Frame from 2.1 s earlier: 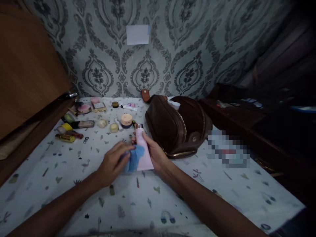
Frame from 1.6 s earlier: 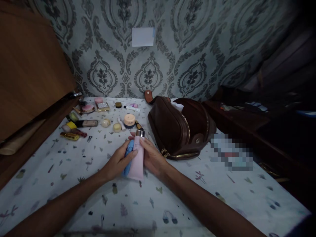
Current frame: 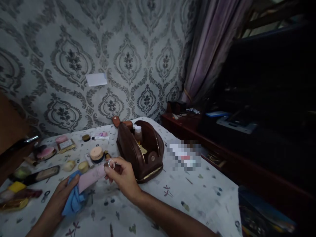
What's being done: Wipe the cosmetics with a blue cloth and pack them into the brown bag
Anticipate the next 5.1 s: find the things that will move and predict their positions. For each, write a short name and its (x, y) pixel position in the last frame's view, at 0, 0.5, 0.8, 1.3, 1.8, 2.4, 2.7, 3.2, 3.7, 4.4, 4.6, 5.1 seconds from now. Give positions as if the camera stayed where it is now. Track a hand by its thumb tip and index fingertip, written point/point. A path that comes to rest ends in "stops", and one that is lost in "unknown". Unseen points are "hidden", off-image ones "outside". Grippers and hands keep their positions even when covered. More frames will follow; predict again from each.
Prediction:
pink tube with silver cap: (94, 176) (120, 148) (134, 130) (149, 128) (146, 134) (143, 136) stops
blue cloth: (74, 198) (106, 169) (124, 154) (130, 162) (129, 164) (129, 164) (129, 165) stops
left hand: (86, 176)/(82, 177) (106, 146)/(106, 152) (122, 134)/(120, 139) (131, 150)/(131, 145) (129, 155)/(131, 151) (129, 156)/(132, 152) (129, 157)/(132, 153) (128, 158)/(132, 155) stops
right hand: (103, 168)/(104, 168) (139, 145)/(136, 131) (151, 119)/(148, 112) (154, 117)/(156, 115) (144, 127)/(147, 125) (141, 129)/(142, 126) (141, 129)/(142, 127) (144, 128)/(140, 124) (144, 128)/(143, 127) (144, 127)/(140, 123) (144, 127)/(139, 124) (145, 125)/(142, 125)

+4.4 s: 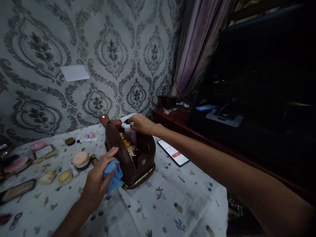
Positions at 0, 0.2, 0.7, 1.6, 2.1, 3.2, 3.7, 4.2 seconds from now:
blue cloth: (114, 176) (113, 177) (112, 177) (72, 202) (46, 203) (41, 200) (39, 200) (42, 198)
left hand: (114, 166)/(118, 162) (114, 167)/(119, 162) (114, 167)/(118, 163) (68, 189)/(76, 177) (34, 192)/(43, 182) (29, 189)/(38, 181) (27, 190)/(36, 181) (26, 196)/(43, 177)
right hand: (132, 127)/(127, 123) (132, 126)/(126, 123) (132, 125)/(129, 125) (83, 212)/(70, 213) (77, 212)/(68, 212) (76, 213)/(70, 212) (78, 211)/(71, 212) (77, 208)/(68, 214)

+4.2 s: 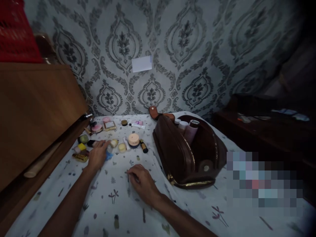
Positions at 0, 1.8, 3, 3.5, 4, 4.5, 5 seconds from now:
blue cloth: (108, 155) (103, 135) (95, 134) (94, 135) (93, 137) (105, 132) (99, 131)
square gold and black compact: (110, 126) (110, 126) (110, 126) (110, 126) (110, 126) (110, 126) (116, 130)
left hand: (102, 150)/(110, 142) (101, 125)/(99, 123) (94, 126)/(92, 123) unknown

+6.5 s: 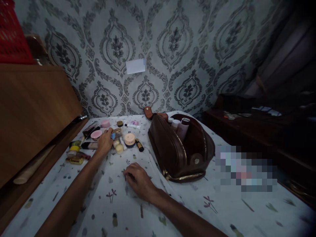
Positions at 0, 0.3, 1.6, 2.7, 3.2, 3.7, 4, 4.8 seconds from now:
blue cloth: (113, 136) (110, 147) (107, 168) (123, 163) (116, 162) (120, 160) (113, 168) (117, 169)
square gold and black compact: (116, 132) (110, 140) (125, 166) (126, 170) (128, 162) (129, 165) (127, 166) (129, 164)
left hand: (112, 136)/(113, 132) (106, 147)/(109, 139) (104, 146)/(107, 146) (121, 164)/(126, 165) (118, 157)/(122, 153) (123, 167)/(124, 153) (118, 160)/(120, 158) (120, 163)/(123, 150)
right hand: (128, 176)/(123, 177) (128, 176)/(123, 178) (123, 175)/(127, 174) (124, 176)/(127, 176) (126, 169)/(129, 164) (133, 161)/(134, 163) (129, 168)/(129, 159) (134, 160)/(134, 158)

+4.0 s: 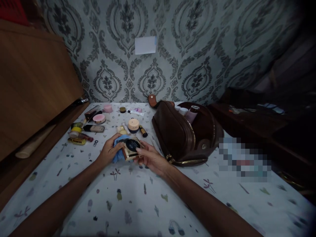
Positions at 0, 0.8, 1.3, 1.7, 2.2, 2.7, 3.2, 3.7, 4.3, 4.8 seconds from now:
blue cloth: (119, 149) (122, 150) (117, 150) (123, 146) (119, 149) (123, 148) (121, 148) (122, 147) (126, 149) (120, 149)
square gold and black compact: (132, 148) (134, 147) (132, 147) (135, 144) (132, 143) (135, 142) (134, 141) (134, 143) (139, 140) (134, 144)
left hand: (125, 141)/(126, 140) (126, 144)/(128, 133) (122, 137)/(120, 139) (128, 147)/(128, 131) (123, 138)/(121, 135) (128, 144)/(127, 132) (123, 139)/(124, 135) (122, 138)/(126, 131) (127, 144)/(128, 141) (124, 141)/(125, 139)
right hand: (136, 148)/(135, 142) (142, 141)/(140, 141) (137, 150)/(136, 136) (138, 145)/(140, 138) (139, 145)/(140, 139) (138, 146)/(141, 136) (141, 141)/(143, 136) (137, 148)/(139, 137) (138, 145)/(146, 135) (133, 154)/(140, 135)

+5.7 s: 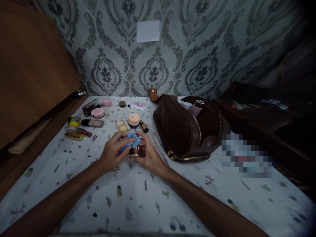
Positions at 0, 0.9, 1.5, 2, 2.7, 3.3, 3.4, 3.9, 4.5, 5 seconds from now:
blue cloth: (130, 142) (125, 153) (114, 140) (117, 141) (117, 153) (120, 151) (119, 151) (120, 149) (123, 152) (125, 154)
square gold and black compact: (137, 149) (132, 143) (131, 144) (130, 146) (136, 148) (138, 142) (137, 143) (136, 145) (138, 145) (136, 149)
left hand: (130, 145)/(136, 140) (123, 156)/(128, 159) (118, 134)/(121, 134) (120, 137)/(128, 133) (126, 141)/(132, 140) (126, 139)/(129, 132) (125, 138)/(128, 132) (125, 137)/(126, 133) (127, 144)/(134, 140) (127, 143)/(131, 137)
right hand: (130, 158)/(135, 134) (133, 148)/(138, 134) (134, 148)/(135, 135) (134, 151)/(133, 137) (136, 146)/(135, 137) (138, 141)/(142, 131) (136, 143)/(141, 129) (130, 156)/(135, 134) (129, 156)/(138, 134) (133, 150)/(135, 129)

